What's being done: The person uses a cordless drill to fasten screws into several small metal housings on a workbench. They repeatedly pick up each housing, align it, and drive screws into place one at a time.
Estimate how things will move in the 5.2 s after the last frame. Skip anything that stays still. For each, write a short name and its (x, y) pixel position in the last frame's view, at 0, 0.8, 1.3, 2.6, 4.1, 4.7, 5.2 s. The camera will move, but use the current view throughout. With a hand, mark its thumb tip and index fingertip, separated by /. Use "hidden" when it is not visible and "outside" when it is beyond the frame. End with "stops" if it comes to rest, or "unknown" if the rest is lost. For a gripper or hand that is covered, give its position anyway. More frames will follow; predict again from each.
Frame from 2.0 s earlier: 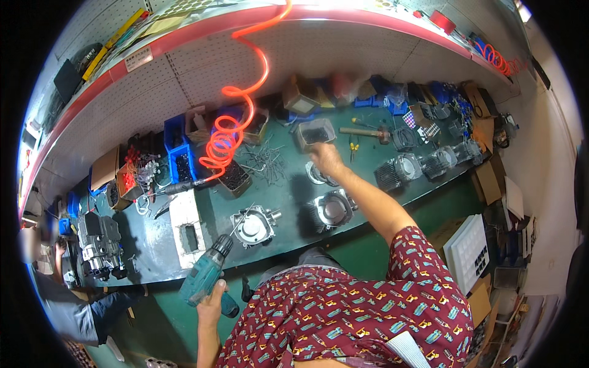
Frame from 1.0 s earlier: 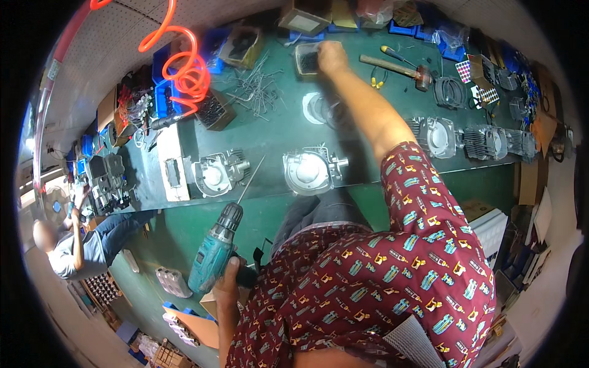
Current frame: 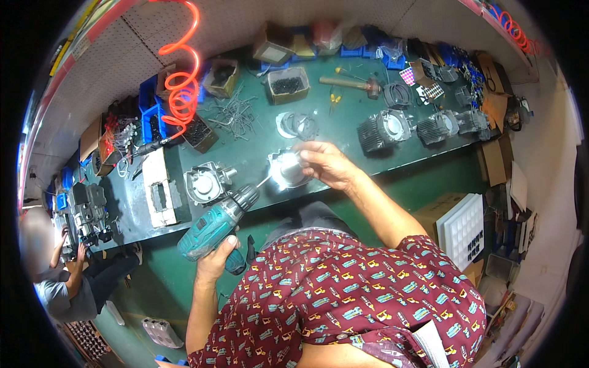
teal cordless drill: (212, 228) (212, 242) (206, 246) (233, 221) stops
left hand: (233, 239)/(230, 225) (238, 250)/(229, 237) (231, 253)/(223, 242) (243, 237)/(232, 221) (244, 231)/(232, 222) (244, 237)/(232, 223) (248, 236)/(235, 226)
right hand: (304, 153)/(293, 149) (302, 154)/(291, 156) (291, 155)/(279, 160) (295, 189)/(291, 170) (290, 178)/(284, 157) (296, 189)/(289, 171) (299, 191)/(290, 170)

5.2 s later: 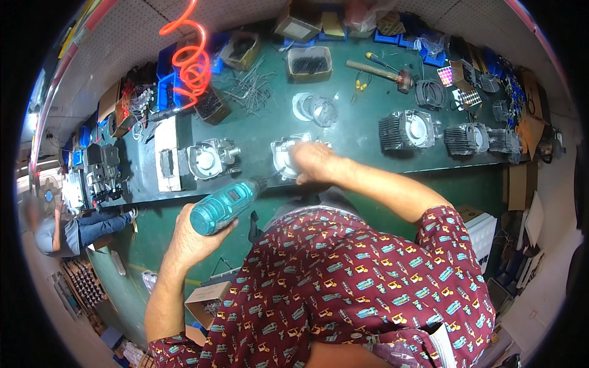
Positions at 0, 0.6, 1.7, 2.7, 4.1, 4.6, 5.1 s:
teal cordless drill: (222, 207) (232, 211) (261, 203) (256, 189) (236, 208) (238, 204) (243, 205)
left hand: (234, 223)/(223, 211) (245, 228)/(237, 216) (252, 221)/(248, 208) (267, 214)/(255, 195) (250, 227)/(246, 206) stops
right hand: (302, 180)/(296, 156) (303, 159)/(295, 139) (288, 140)/(297, 135) (296, 128)/(301, 132) (296, 142)/(299, 134) stops

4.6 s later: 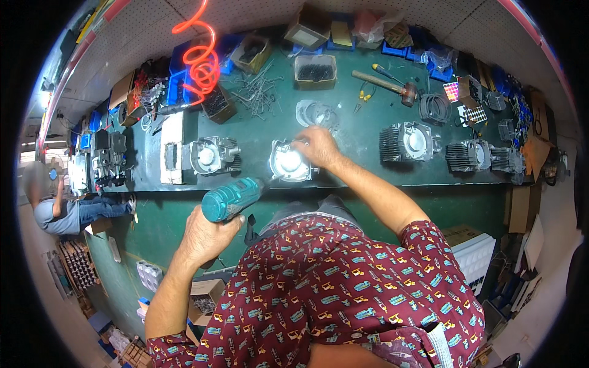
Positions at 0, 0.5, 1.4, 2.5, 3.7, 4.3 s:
teal cordless drill: (231, 199) (235, 200) (259, 211) (254, 205) (269, 149) (226, 181)
left hand: (241, 220)/(237, 205) (243, 223)/(240, 203) (239, 204)/(246, 191) (245, 220)/(240, 202) (264, 177)/(269, 157) (234, 202)/(226, 187)

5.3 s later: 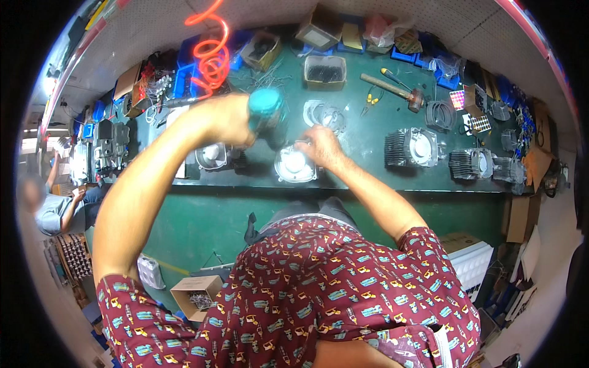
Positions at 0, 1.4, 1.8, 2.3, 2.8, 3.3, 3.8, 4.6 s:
teal cordless drill: (267, 110) (215, 189) (213, 190) (213, 192) (204, 193) (226, 182) (255, 138) (232, 156)
left hand: (250, 142)/(259, 125) (237, 203)/(231, 189) (234, 204)/(230, 193) (234, 206)/(231, 199) (222, 209)/(219, 198) (246, 196)/(241, 180) (255, 164)/(258, 144) (246, 181)/(243, 156)
right hand: (299, 146)/(304, 138) (322, 126)/(318, 126) (316, 131)/(310, 127) (316, 136)/(310, 132) (312, 133)/(311, 131) (309, 154)/(307, 138) (309, 154)/(304, 138) (328, 132)/(320, 125)

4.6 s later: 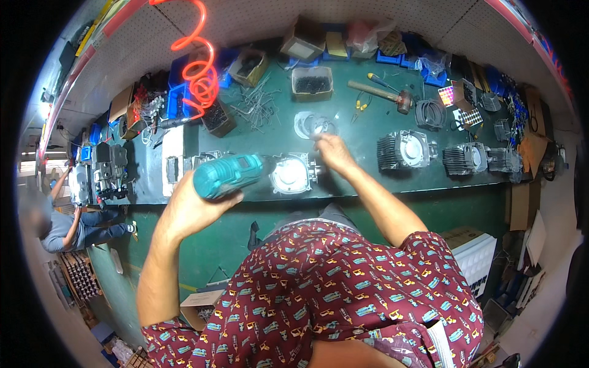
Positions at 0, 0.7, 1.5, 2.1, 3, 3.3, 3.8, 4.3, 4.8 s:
teal cordless drill: (227, 175) (209, 209) (211, 211) (202, 218) (231, 179) (230, 176) (236, 191) (221, 198) (228, 200)
left hand: (242, 198)/(237, 175) (230, 221)/(228, 213) (231, 222)/(229, 217) (223, 229)/(217, 217) (232, 200)/(228, 185) (234, 201)/(231, 183) (240, 215)/(233, 197) (243, 213)/(237, 200) (249, 215)/(245, 203)
right hand: (320, 143)/(311, 137) (305, 144)/(299, 142) (305, 147)/(299, 142) (297, 147)/(298, 147) (296, 162)/(294, 153) (296, 161)/(293, 153) (297, 161)/(299, 153) (326, 142)/(320, 136) (327, 140)/(322, 140)

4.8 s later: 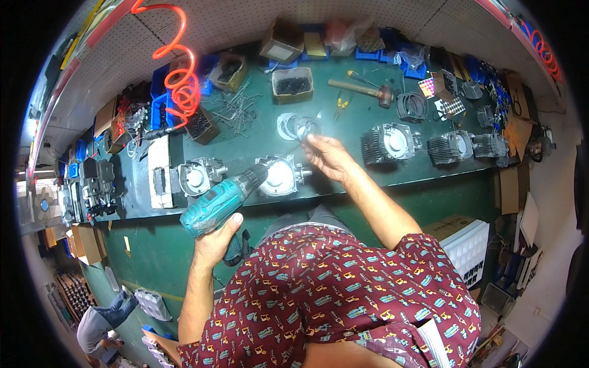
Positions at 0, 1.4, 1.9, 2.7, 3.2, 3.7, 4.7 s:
teal cordless drill: (216, 205) (226, 225) (265, 198) (258, 203) (232, 192) (232, 175) (216, 204)
left hand: (239, 219)/(233, 208) (243, 238)/(237, 224) (259, 220)/(255, 203) (259, 223)/(255, 208) (247, 210)/(241, 189) (245, 196)/(244, 173) (237, 227)/(231, 202)
right hand: (310, 139)/(306, 140) (288, 166)/(291, 152) (286, 164)/(296, 160) (283, 166)/(292, 163) stops

